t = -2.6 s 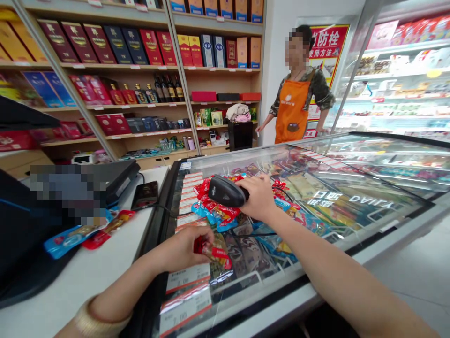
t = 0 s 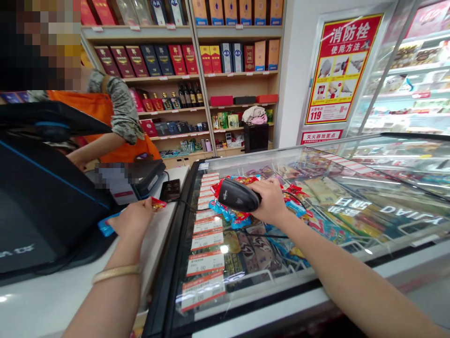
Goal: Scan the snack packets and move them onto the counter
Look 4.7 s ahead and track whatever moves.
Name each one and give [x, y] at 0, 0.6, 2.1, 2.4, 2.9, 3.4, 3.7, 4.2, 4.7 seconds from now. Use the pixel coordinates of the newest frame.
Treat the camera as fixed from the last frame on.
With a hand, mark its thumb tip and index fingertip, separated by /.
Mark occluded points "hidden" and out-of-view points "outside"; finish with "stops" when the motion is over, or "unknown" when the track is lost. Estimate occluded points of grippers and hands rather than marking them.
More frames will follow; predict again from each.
black handheld barcode scanner: [238, 195] [243, 188] [235, 206] [235, 207] [236, 204] [240, 196] [243, 190] [243, 191] [241, 193]
red snack packet: [155, 205] [152, 216] stops
blue snack packet: hidden [226, 213] [202, 200] [203, 201] [176, 193] [141, 212] stops
red snack packet: hidden hidden hidden hidden hidden hidden [220, 191] [216, 193] [203, 197]
left hand: [151, 200]/[150, 209] [208, 207]/[208, 195] [190, 190]/[189, 199] [191, 192]/[190, 201] [155, 187]/[156, 199] [136, 193]/[122, 187] [197, 195]/[195, 179] [205, 198]/[205, 201] [186, 189]/[185, 201]
right hand: [244, 204]/[242, 195] [249, 198]/[248, 189] [244, 212]/[241, 203] [245, 212]/[241, 204] [245, 210]/[241, 201] [247, 204]/[244, 195] stops

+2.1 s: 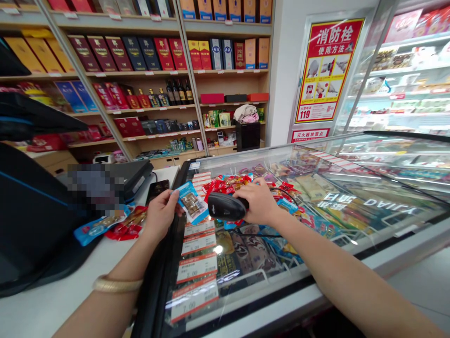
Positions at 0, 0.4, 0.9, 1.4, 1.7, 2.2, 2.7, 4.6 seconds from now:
black handheld barcode scanner: [227, 207] [227, 207] [228, 204] [232, 196] [236, 189] [235, 191] [234, 192] [232, 198]
blue snack packet: [191, 202] [192, 204] [161, 196] [118, 221] stops
red snack packet: hidden hidden hidden hidden [212, 191] [207, 194] [194, 198] hidden
left hand: [180, 192]/[178, 202] [181, 194]/[180, 203] [140, 190]/[142, 202] [119, 197]/[101, 191] [187, 197]/[185, 180] [195, 199]/[196, 203] [175, 190]/[174, 204] unknown
right hand: [237, 213]/[233, 203] [238, 212]/[234, 204] [238, 210]/[233, 201] [239, 203]/[237, 194] [241, 198]/[240, 190] [242, 200]/[240, 190] [241, 200]/[238, 191] [240, 206]/[236, 197]

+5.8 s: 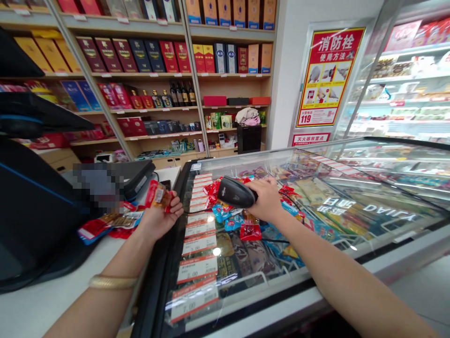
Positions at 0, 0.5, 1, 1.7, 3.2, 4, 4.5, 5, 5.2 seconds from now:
black handheld barcode scanner: [236, 192] [225, 213] [225, 213] [234, 197] [237, 192] [226, 221] [225, 223] [227, 216] [228, 215]
red snack packet: [159, 196] [165, 203] [168, 204] [139, 206] stops
blue snack packet: [224, 212] [224, 212] [224, 212] [224, 212] [203, 207] [189, 220] [190, 222] [157, 195] [79, 208]
left hand: [176, 195]/[175, 197] [184, 195]/[181, 200] [186, 198]/[183, 201] [130, 202]/[113, 202] [193, 200]/[186, 201] [193, 200]/[186, 204] [193, 202]/[186, 207] [140, 188]/[137, 194] [66, 204]/[62, 207]
right hand: [243, 202]/[240, 193] [233, 217]/[231, 209] [234, 218]/[232, 209] [241, 205]/[237, 195] [242, 201]/[241, 190] [239, 221]/[233, 214] [239, 223]/[233, 216] [240, 219]/[233, 211] [240, 218]/[234, 210]

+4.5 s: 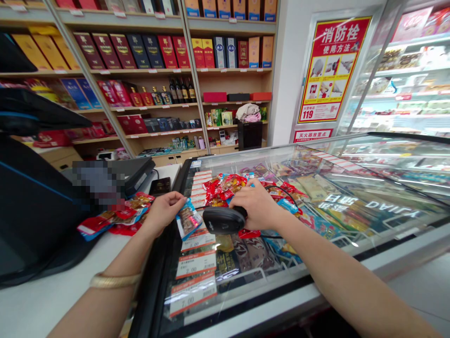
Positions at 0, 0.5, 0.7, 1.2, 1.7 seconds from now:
black handheld barcode scanner: [224, 220] [226, 213] [227, 211] [235, 190] [236, 189]
blue snack packet: [188, 219] [155, 192] [77, 205] [80, 216] [80, 216]
left hand: [192, 199]/[185, 204] [138, 185]/[135, 191] [65, 201]/[61, 204] [143, 189]/[141, 180] [205, 217]/[218, 214]
right hand: [237, 220]/[232, 213] [239, 216]/[232, 208] [239, 215]/[233, 207] [241, 199]/[239, 189] [240, 198]/[240, 187]

